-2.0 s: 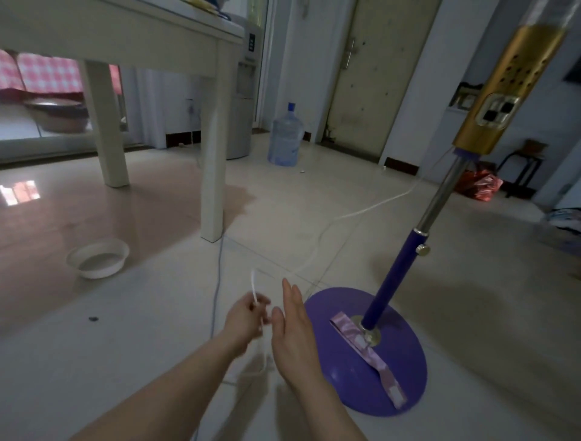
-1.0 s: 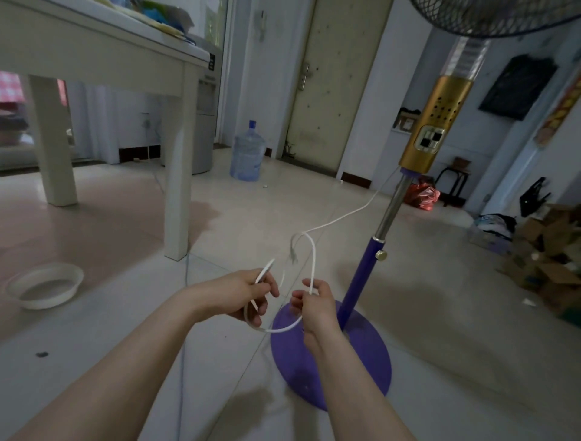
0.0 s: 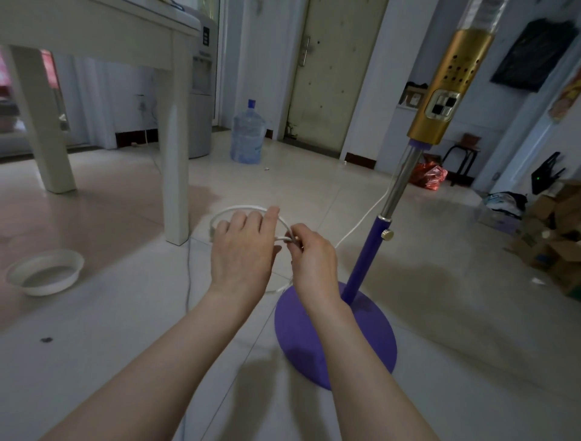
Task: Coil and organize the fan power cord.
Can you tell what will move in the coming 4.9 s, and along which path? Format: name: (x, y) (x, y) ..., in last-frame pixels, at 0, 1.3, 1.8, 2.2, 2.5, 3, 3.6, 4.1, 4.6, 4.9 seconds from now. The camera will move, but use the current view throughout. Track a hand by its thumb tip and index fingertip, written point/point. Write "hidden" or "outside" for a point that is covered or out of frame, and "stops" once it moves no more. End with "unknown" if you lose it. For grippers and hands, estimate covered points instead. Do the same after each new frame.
white power cord: (286, 232) (282, 248) (266, 277) (265, 260) (284, 275) (272, 258) (255, 249) (289, 257) (307, 240) (296, 254)
left hand: (272, 252)/(267, 210) (256, 225)/(248, 255) (245, 229)/(264, 260) (276, 289)/(283, 267) (264, 319)/(273, 309) (251, 293)/(279, 270) (251, 214)/(244, 232) (290, 258)/(292, 268) (273, 293)/(298, 276) (272, 219)/(298, 256)
right hand: (289, 240)/(285, 239) (274, 273)/(277, 266) (293, 269)/(281, 261) (284, 254)/(280, 252) (290, 256)/(279, 251) (271, 254)/(274, 236) (264, 298)/(250, 282) (301, 270)/(272, 236) (331, 228)/(324, 244) (286, 261)/(280, 273)

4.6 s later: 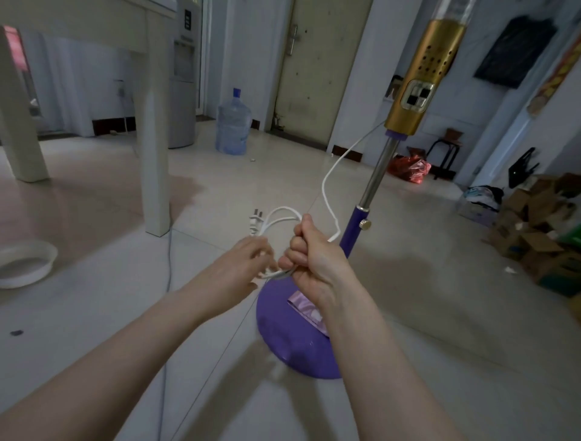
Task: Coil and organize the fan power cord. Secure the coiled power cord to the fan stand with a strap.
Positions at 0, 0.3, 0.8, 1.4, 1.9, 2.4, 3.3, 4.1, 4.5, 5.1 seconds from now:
white power cord: (280, 227) (264, 240) (298, 261) (315, 235) (347, 237) (371, 201) (342, 154) (338, 180) (344, 196) (343, 199)
pink satin strap: (309, 312) (309, 312) (309, 312) (309, 312) (309, 312) (309, 312) (309, 312) (309, 312) (309, 312) (303, 269)
left hand: (248, 281)/(273, 264) (245, 206)/(272, 244) (316, 252)/(313, 267) (299, 228)/(301, 248) (301, 271)/(327, 250) (368, 170)/(374, 187) (305, 144)/(311, 161) (345, 156)/(348, 161) (346, 174)/(349, 179) (345, 177)/(347, 182)
right hand: (304, 216)/(296, 231) (257, 248)/(251, 259) (262, 317)/(271, 305) (322, 239)/(306, 243) (343, 215)/(340, 214) (352, 238)/(349, 236) (329, 147)/(319, 157) (313, 228)/(327, 211) (304, 265)/(311, 243) (300, 305)/(294, 304)

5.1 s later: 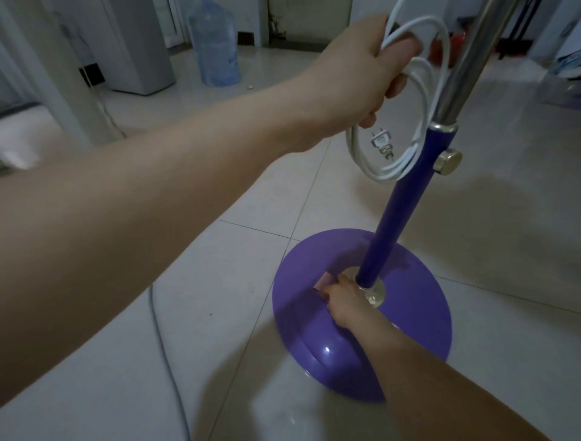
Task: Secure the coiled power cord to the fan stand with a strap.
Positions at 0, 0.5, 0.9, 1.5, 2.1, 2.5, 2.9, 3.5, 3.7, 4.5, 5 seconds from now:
white power cord: (398, 114) (403, 139) (402, 129) (421, 36) outside (363, 2) outside outside outside outside outside
pink satin strap: (325, 283) (323, 264) (309, 210) (317, 173) (335, 41) (334, 15) (348, 2) outside outside outside (398, 37)
left hand: (402, 48)/(403, 64) (404, 90)/(409, 97) (404, 55)/(403, 75) outside/(393, 20) outside outside outside outside outside (417, 14)/outside (445, 8)/(384, 18)
right hand: (333, 297)/(325, 291) (335, 273)/(325, 272) (332, 179)/(327, 175) (340, 72)/(335, 25) (372, 64)/(371, 67) (405, 108)/(371, 107) (392, 42)/(387, 102) outside/(377, 38) outside/(370, 50) (358, 55)/(362, 90) (393, 26)/(382, 54)

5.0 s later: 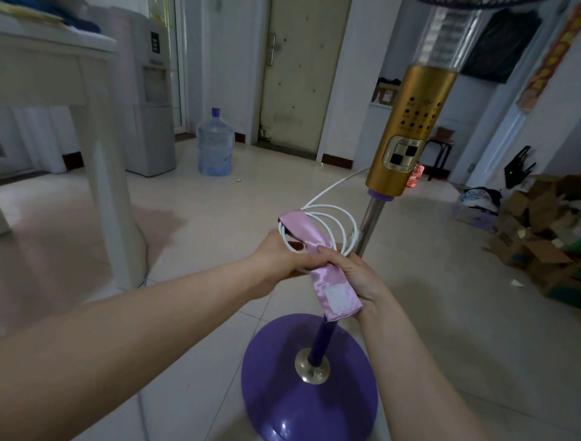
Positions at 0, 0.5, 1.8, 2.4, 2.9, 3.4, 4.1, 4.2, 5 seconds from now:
white power cord: (322, 229) (320, 230) (304, 212) (302, 211) (305, 210) (294, 216) (293, 217) (291, 218) (283, 213)
pink satin strap: (318, 255) (307, 243) (300, 225) (299, 222) (300, 219) (287, 222) (287, 230) (285, 230) (272, 228)
left hand: (328, 261)/(314, 242) (325, 278)/(295, 212) (308, 238)/(296, 192) (311, 272)/(312, 278) (292, 238)/(297, 240) (276, 211)/(280, 217) (270, 206)/(277, 204) (270, 205)/(279, 206) (242, 192)/(241, 192)
right hand: (316, 251)/(313, 255) (314, 245)/(310, 259) (303, 236)/(301, 245) (305, 231)/(310, 239) (311, 234)/(310, 239) (311, 225)/(308, 233) (317, 229)/(309, 236) (313, 229)/(307, 237) (308, 236)/(316, 254)

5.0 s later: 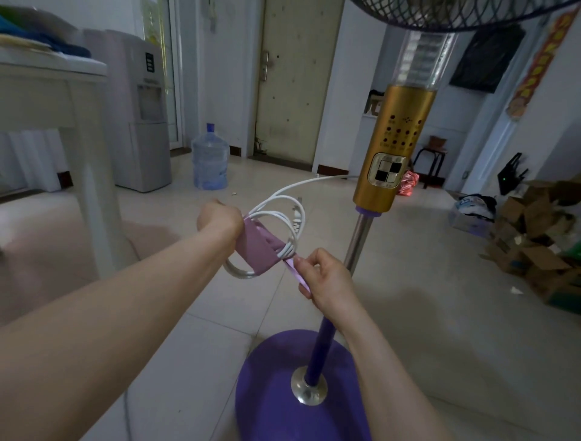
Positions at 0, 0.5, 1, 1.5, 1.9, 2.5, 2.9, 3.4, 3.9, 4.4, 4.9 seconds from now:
white power cord: (271, 232) (276, 225) (271, 232) (269, 230) (272, 225) (268, 261) (273, 269) (253, 277) (274, 267) (284, 282) (296, 280)
pink satin strap: (260, 247) (263, 241) (258, 248) (252, 247) (253, 236) (256, 260) (270, 263) (255, 250) (266, 263) (275, 279) (287, 282)
left hand: (229, 212)/(228, 211) (226, 200)/(219, 199) (228, 207)/(220, 208) (214, 196)/(206, 196) (240, 188)/(245, 198) (260, 234)/(270, 231) (270, 237)/(270, 235) (250, 223)/(257, 182) (258, 249)/(249, 226) (266, 260)/(272, 262) (261, 270)/(262, 256)
right hand: (295, 255)/(304, 274) (277, 250)/(281, 245) (265, 264)/(264, 262) (258, 273)/(267, 287) (255, 217)/(239, 215) (257, 245)/(246, 248) (279, 246)/(274, 233) (252, 224)/(253, 214) (266, 233)/(288, 229) (290, 276)/(299, 270) (298, 292)/(301, 267)

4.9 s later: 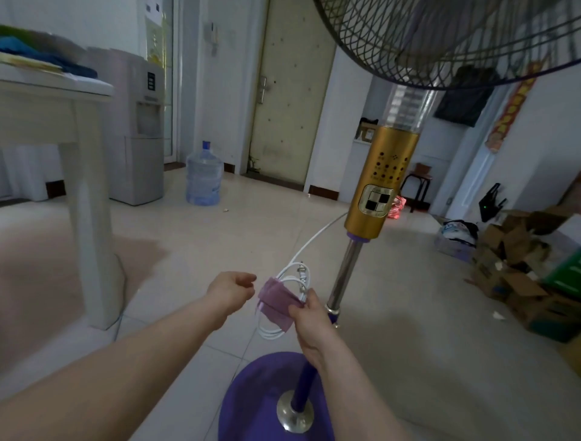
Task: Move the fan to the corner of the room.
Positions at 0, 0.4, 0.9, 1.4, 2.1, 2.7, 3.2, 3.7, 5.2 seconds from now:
purple and gold pedestal fan: (376, 201) (376, 201) (373, 195) (371, 203) (394, 174) outside outside hidden hidden
white power cord: (285, 300) (320, 271) stops
pink satin strap: (279, 303) (313, 309) hidden hidden hidden hidden hidden hidden hidden
left hand: (253, 291)/(255, 277) (286, 303)/(287, 282) (368, 249)/(357, 223) (361, 248)/(357, 244) (384, 224)/(379, 218) (521, 74)/(529, 49) outside unknown
right hand: (289, 314)/(293, 289) (310, 283)/(325, 252) (357, 177)/(408, 133) (363, 145)/(420, 120) (394, 90)/(445, 71) outside unknown

